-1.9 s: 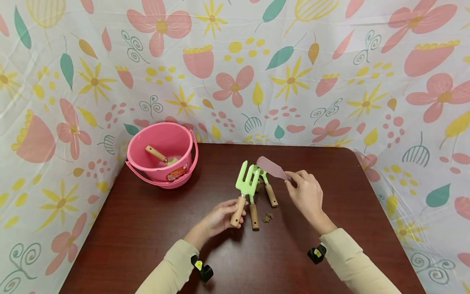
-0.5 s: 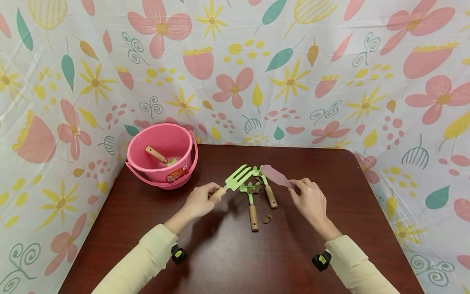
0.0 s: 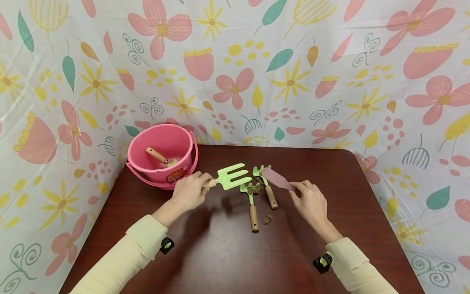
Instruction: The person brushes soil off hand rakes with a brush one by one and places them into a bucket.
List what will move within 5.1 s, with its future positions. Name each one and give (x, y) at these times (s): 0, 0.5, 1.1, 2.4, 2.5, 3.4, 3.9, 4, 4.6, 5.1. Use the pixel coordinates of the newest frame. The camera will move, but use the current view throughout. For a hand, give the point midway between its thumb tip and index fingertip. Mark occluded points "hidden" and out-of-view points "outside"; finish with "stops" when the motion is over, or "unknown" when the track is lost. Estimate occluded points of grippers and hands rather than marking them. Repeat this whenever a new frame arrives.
green hand fork with wooden handle: (220, 180) (207, 165) (186, 150) (156, 146) (156, 147) (160, 154) (162, 160) (161, 161) (155, 162) (155, 162)
left hand: (216, 185) (203, 169) (183, 156) (154, 149) (156, 149) (163, 153) (167, 159) (165, 159) (165, 149) (194, 150)

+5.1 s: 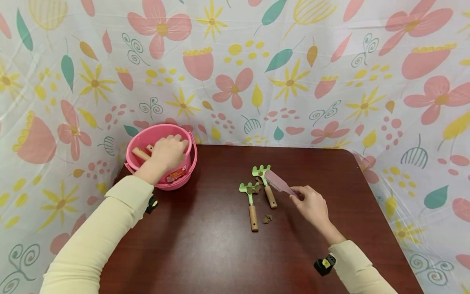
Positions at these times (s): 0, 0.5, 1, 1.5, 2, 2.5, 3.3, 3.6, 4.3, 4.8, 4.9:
green hand rake with wooden handle: (252, 205) (252, 205) (252, 205) (252, 205) (252, 205) (247, 204) (241, 203) (239, 202) (236, 200) (232, 193) (230, 191)
left hand: (194, 150) (223, 170) (242, 189) (253, 204) (258, 210) (254, 211) (246, 205) (246, 203) (244, 202) (237, 197) (235, 196)

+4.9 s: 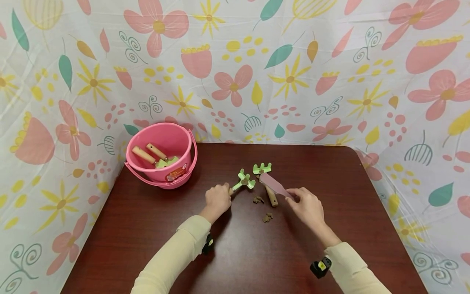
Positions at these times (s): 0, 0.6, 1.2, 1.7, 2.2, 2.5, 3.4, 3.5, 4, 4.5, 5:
pink cleaning brush: (278, 186) (264, 187) (258, 182) (256, 181) (256, 182) (256, 183) (257, 181) (256, 180) (252, 178) (255, 182) (256, 184)
green hand rake with wooden handle: (231, 190) (237, 191) (241, 191) (236, 189) (233, 186) (232, 184) (229, 182) (229, 182) (233, 186) (233, 184) (230, 182)
right hand: (294, 195) (281, 194) (275, 189) (271, 189) (272, 190) (272, 191) (274, 190) (273, 189) (268, 186) (270, 190) (272, 192)

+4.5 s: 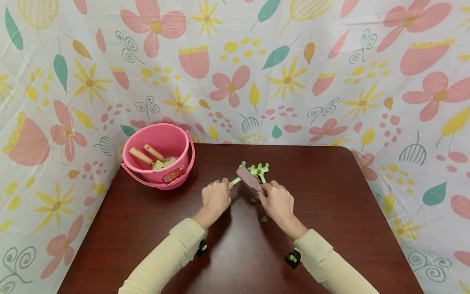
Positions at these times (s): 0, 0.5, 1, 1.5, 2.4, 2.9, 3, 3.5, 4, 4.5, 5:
pink cleaning brush: (253, 182) (254, 184) (257, 187) (259, 188) (270, 179) (269, 178) (268, 176) (259, 173) (254, 174) (258, 174) (261, 173)
green hand rake with wooden handle: (231, 185) (228, 182) (225, 179) (222, 179) (227, 181) (228, 183) (229, 184) (236, 186) (240, 187) stops
left hand: (234, 190) (231, 187) (229, 184) (227, 184) (233, 187) (236, 189) (238, 190) (246, 192) (250, 193) (247, 195) (246, 196)
right hand: (268, 190) (270, 192) (273, 196) (276, 197) (286, 189) (284, 186) (284, 186) (274, 182) (271, 183) (275, 183) (278, 181)

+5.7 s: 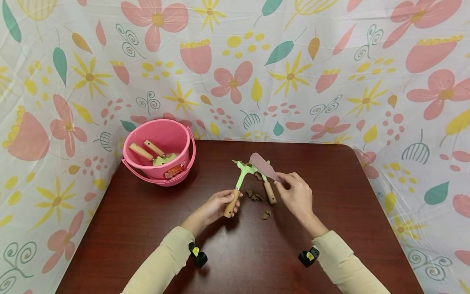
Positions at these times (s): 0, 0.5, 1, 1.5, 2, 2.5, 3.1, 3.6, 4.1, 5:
pink cleaning brush: (267, 169) (262, 167) (257, 171) (258, 171) (264, 171) (263, 168) (263, 173) (267, 177) stops
right hand: (284, 178) (279, 177) (274, 180) (275, 181) (281, 180) (280, 178) (280, 182) (284, 185) (286, 186) (282, 187)

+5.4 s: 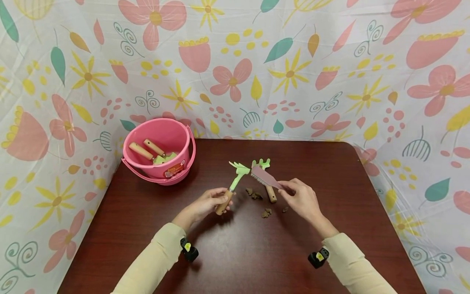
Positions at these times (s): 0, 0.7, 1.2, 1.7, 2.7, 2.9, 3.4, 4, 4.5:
pink cleaning brush: (268, 178) (275, 179) (277, 179) (279, 179) (280, 180) stops
green hand rake with wooden handle: (230, 190) (224, 186) (221, 182) (211, 174) (173, 146) (166, 142) (152, 140) (151, 144) (153, 148)
left hand: (239, 196) (232, 191) (226, 187) (214, 176) (175, 148) (166, 146) (153, 143) (153, 145) (155, 147)
right hand: (287, 187) (292, 187) (294, 187) (297, 187) (297, 187) stops

